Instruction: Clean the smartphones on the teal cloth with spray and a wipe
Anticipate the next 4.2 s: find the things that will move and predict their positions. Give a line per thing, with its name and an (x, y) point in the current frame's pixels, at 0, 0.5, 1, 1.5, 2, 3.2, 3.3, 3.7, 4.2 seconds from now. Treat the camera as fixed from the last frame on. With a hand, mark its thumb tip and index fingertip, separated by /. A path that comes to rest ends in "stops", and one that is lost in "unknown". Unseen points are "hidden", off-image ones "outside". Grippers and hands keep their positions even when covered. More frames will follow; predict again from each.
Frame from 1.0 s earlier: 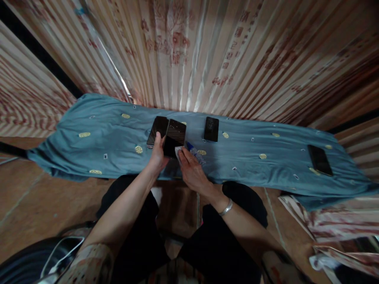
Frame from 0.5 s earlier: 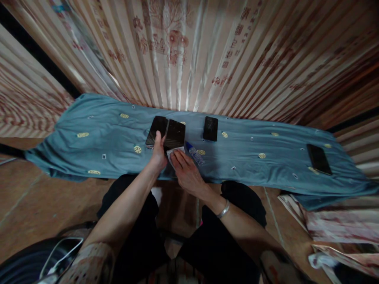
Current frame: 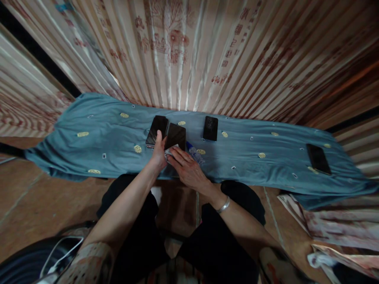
black smartphone with dark grey-green back: (175, 138) (174, 138) (174, 137) (181, 142) (186, 147) (186, 148) (187, 148) (188, 148) (186, 145)
small white wipe: (171, 151) (175, 152) (178, 153) (186, 143) (206, 135) (206, 146) stops
left hand: (160, 130)/(180, 128) (158, 130)/(176, 132) (158, 128)/(176, 130) (169, 130)/(183, 133) (175, 139)/(187, 141) (179, 141)/(185, 144) (179, 141)/(184, 144) (180, 143)/(188, 144) (177, 140)/(183, 143)
right hand: (177, 165)/(165, 157) (184, 164)/(170, 158) (188, 164)/(173, 155) (193, 156)/(182, 144) (205, 138)/(202, 131) (201, 134)/(203, 134) (202, 133)/(202, 134) (204, 131)/(203, 132) (199, 136)/(201, 139)

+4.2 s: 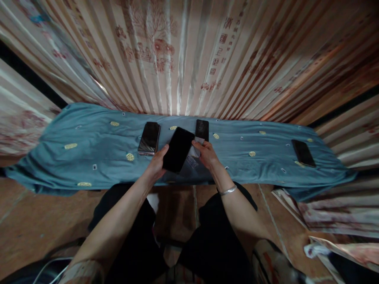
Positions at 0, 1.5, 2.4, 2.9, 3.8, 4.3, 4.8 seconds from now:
small white wipe: (196, 148) (199, 156) hidden hidden (188, 137) (189, 138) (191, 145)
left hand: (169, 146)/(175, 148) (172, 149)/(179, 152) (184, 156)/(178, 148) (188, 166)/(178, 144) (185, 152)/(185, 156) (180, 151)/(187, 153) (174, 148)/(186, 150)
right hand: (190, 140)/(192, 143) (198, 145)/(193, 140) (198, 142)/(195, 140) (194, 142)/(192, 139) (184, 151)/(184, 134) (191, 148)/(186, 133) (193, 147)/(187, 135)

